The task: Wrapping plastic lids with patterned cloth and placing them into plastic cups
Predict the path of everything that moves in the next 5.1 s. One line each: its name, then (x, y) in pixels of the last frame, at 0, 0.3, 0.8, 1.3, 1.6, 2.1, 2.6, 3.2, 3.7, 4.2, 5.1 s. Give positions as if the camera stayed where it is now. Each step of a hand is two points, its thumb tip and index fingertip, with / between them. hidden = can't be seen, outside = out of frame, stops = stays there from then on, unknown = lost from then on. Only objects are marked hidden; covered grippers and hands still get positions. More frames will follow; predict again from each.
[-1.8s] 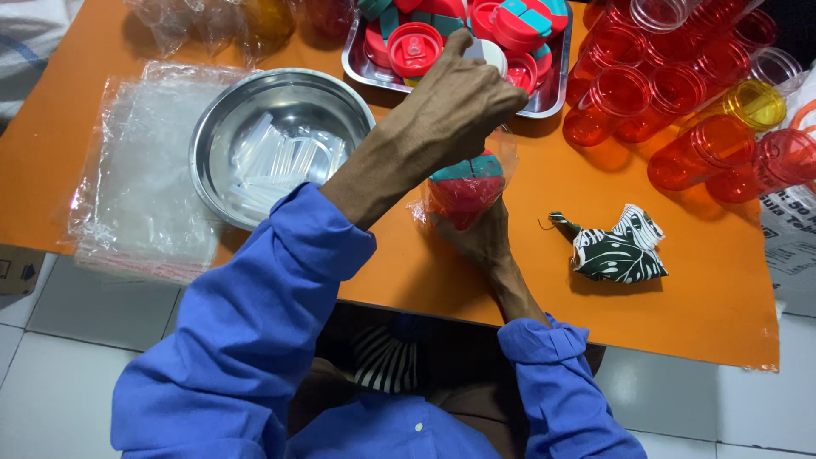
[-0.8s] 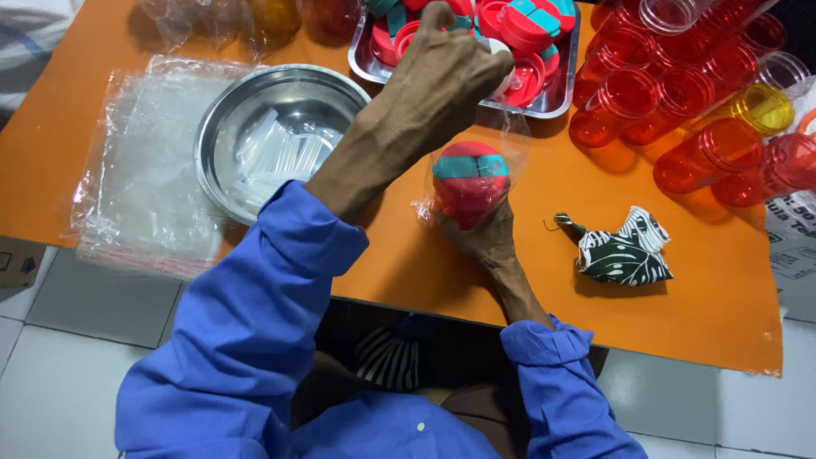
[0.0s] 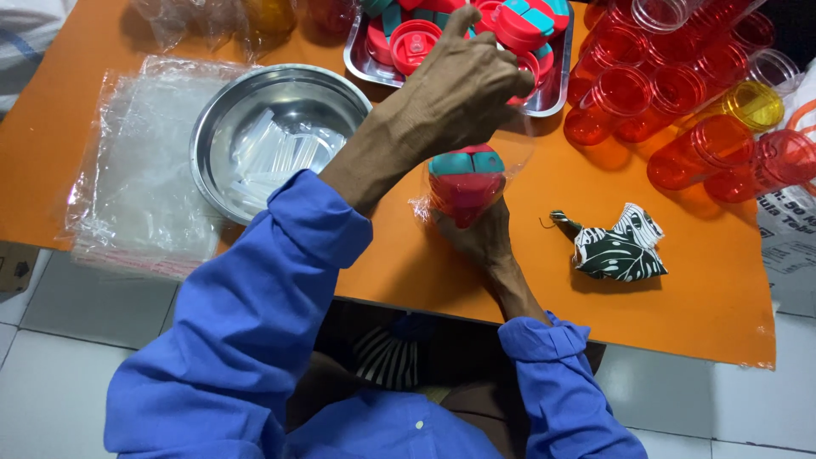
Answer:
left hand: (488, 82)/(501, 100) (537, 122)/(494, 122) (484, 67)/(471, 49) (429, 106)/(432, 113) (436, 108)/(430, 115) (440, 107)/(431, 123) (430, 244)/(422, 137) (455, 229)/(430, 152) (463, 241)/(434, 153) (461, 137)/(448, 103) (457, 88)/(454, 97)
right hand: (435, 212)/(460, 175) (433, 211)/(453, 176) (429, 210)/(484, 164) (436, 215)/(491, 171) (461, 220)/(499, 166) (490, 184)/(499, 170) (462, 237)/(505, 135) (452, 219)/(503, 133) (461, 228)/(513, 141) (508, 154)/(522, 128) (544, 107)/(554, 103)

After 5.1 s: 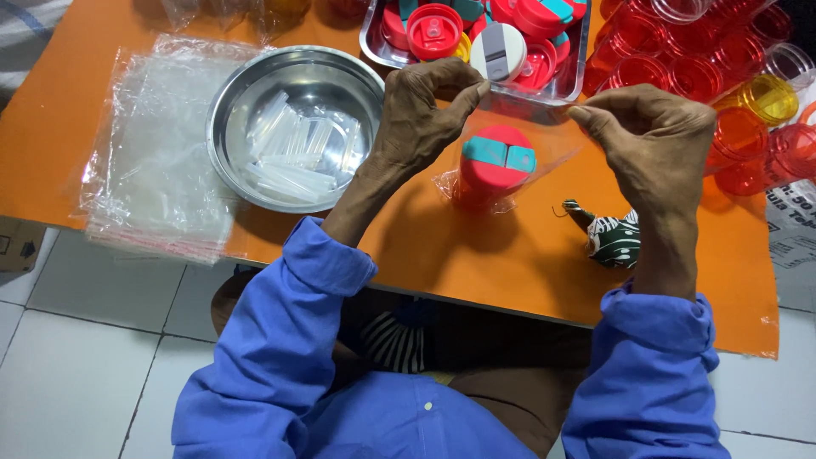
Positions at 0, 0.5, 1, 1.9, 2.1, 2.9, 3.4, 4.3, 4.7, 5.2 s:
left hand: (486, 84)/(483, 93) (479, 191)/(470, 65) (508, 169)/(502, 111) (500, 140)/(499, 125) (499, 141)/(499, 131) (493, 144)/(500, 135) (472, 156)/(491, 155) (505, 151)/(474, 164) (499, 176)/(474, 169) (494, 182)/(462, 164)
right hand: (572, 105)/(583, 101) (550, 202)/(637, 58) (504, 175)/(532, 104) (511, 149)/(525, 117) (510, 148)/(518, 124) (517, 147)/(528, 111) (533, 153)/(521, 143) (561, 161)/(513, 172) (566, 197)/(519, 166) (526, 187)/(517, 165)

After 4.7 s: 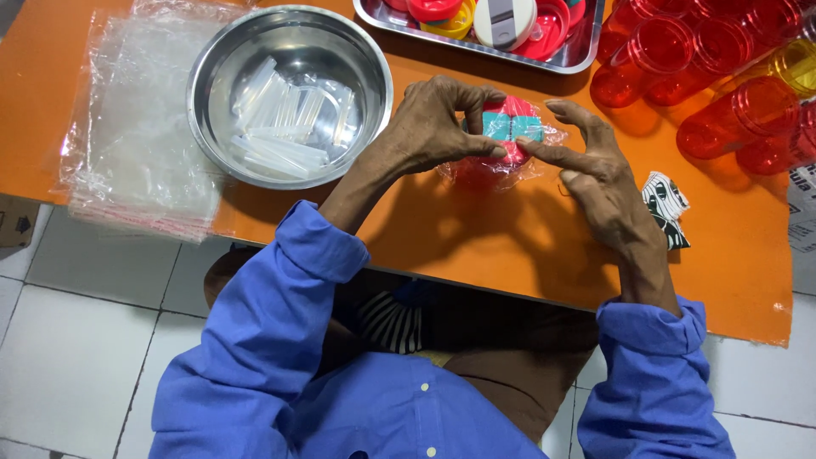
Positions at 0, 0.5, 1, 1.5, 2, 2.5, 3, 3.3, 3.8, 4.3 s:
red lidded tumbler in clear plastic bag: (506, 140) (506, 140) (503, 139) (503, 141) (496, 143) (475, 140) stops
left hand: (503, 155)/(475, 147) (497, 161)/(463, 141) (500, 162)/(503, 111) (490, 168)/(499, 106) (497, 160)/(498, 121) (481, 174)/(465, 70) (488, 189)/(470, 137) (489, 187)/(472, 131) (470, 205)/(474, 134) (477, 183)/(479, 148)
right hand: (575, 179)/(526, 144) (532, 167)/(523, 143) (521, 168)/(531, 134) (530, 165)/(545, 118) (465, 154)/(515, 49) (442, 156)/(473, 72) (457, 150)/(474, 103) stops

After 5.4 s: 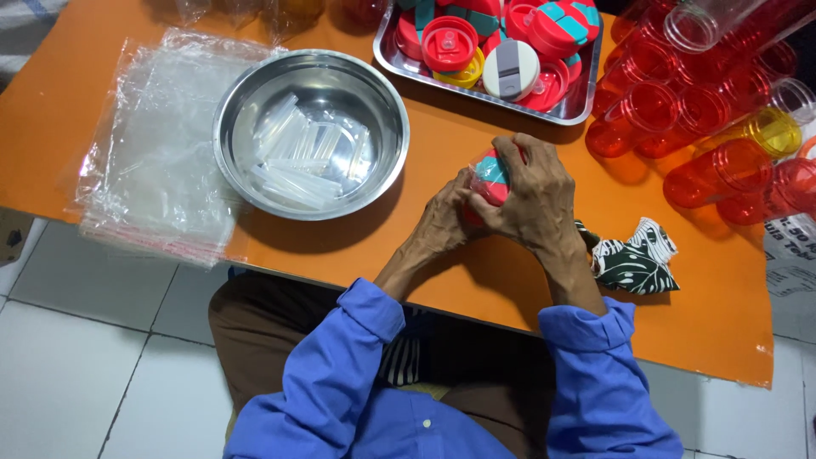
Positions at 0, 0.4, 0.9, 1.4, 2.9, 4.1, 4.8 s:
red lidded tumbler in clear plastic bag: (490, 182) (492, 183) (501, 188) (504, 192) outside (338, 3) (342, 11)
left hand: (496, 205)/(482, 177) (491, 220)/(481, 176) (491, 240)/(470, 156) (505, 229)/(484, 141) outside (365, 10)/outside (373, 27)/outside
right hand: (473, 195)/(494, 144) (466, 209)/(494, 136) (497, 236)/(589, 157) (483, 234)/(504, 197) (439, 180)/(466, 132) (434, 187)/(453, 145) (432, 186)/(446, 154)

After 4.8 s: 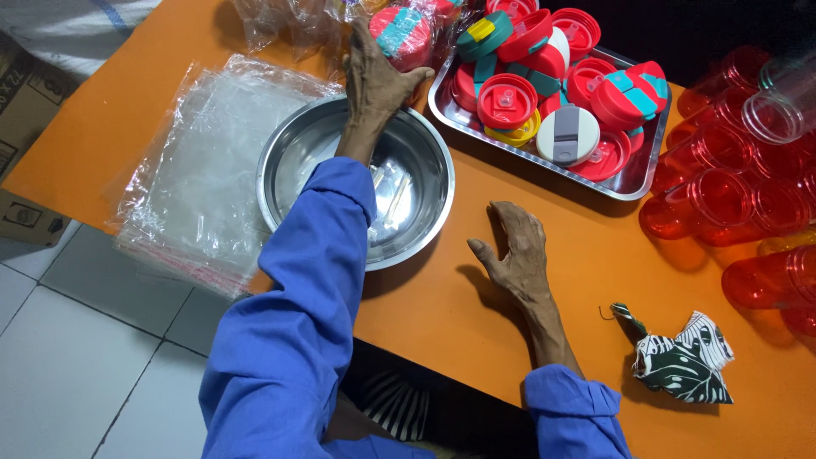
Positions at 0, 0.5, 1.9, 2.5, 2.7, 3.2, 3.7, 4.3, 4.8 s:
left hand: (433, 69)/(356, 12) (432, 81)/(356, 10) (311, 87)/(327, 79) (317, 101)/(321, 96) (312, 105)/(316, 100) (363, 54)/(339, 70) (602, 199)/(574, 202) (602, 251)/(612, 226) (629, 276)/(627, 228)
right hand: (474, 241)/(492, 208) (475, 242)/(491, 211) (480, 239)/(492, 211) (480, 238)/(493, 209) (480, 239)/(494, 211) (485, 235)/(502, 211) (549, 229)/(539, 232) (651, 224)/(680, 218) (689, 208)/(742, 200)

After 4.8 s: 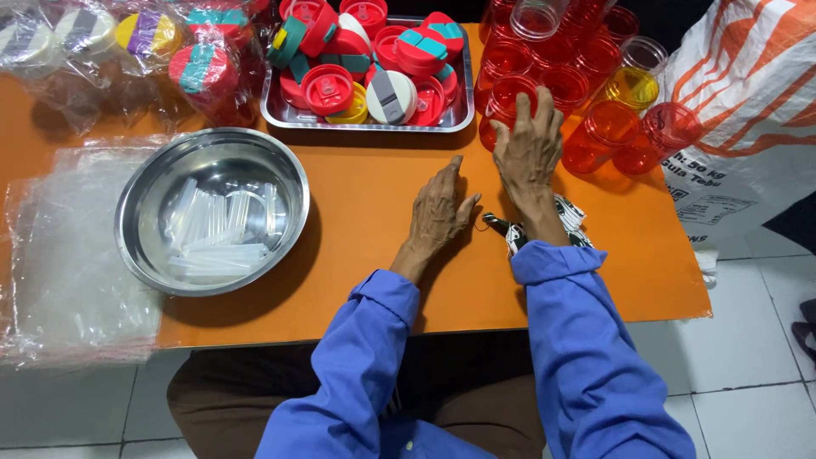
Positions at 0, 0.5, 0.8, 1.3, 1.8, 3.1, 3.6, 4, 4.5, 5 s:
translucent red plastic cup: (507, 112) (515, 125) (487, 153) (432, 168) (400, 173) (400, 190) (399, 190) (402, 194) stops
green and white patterned cloth: (565, 228) (565, 228) (565, 228) (565, 228) (507, 233) (400, 200) (379, 199) (390, 205) (397, 211) (418, 217)
left hand: (477, 193)/(458, 155) (481, 196)/(457, 158) (474, 209)/(446, 154) (455, 193)/(405, 155) (386, 178)/(384, 165) (371, 173)/(379, 172) (370, 173)/(374, 169) (362, 173)/(380, 173) (367, 175)/(382, 173) (361, 172)/(375, 168)
right hand: (495, 119)/(522, 96) (497, 138)/(518, 136) (465, 168)/(486, 165) (453, 203)/(488, 156) (499, 266)/(490, 240) (390, 206)/(386, 198) (362, 222)/(373, 253) (375, 207)/(364, 207) (401, 229)/(387, 210) (465, 215)/(413, 185)

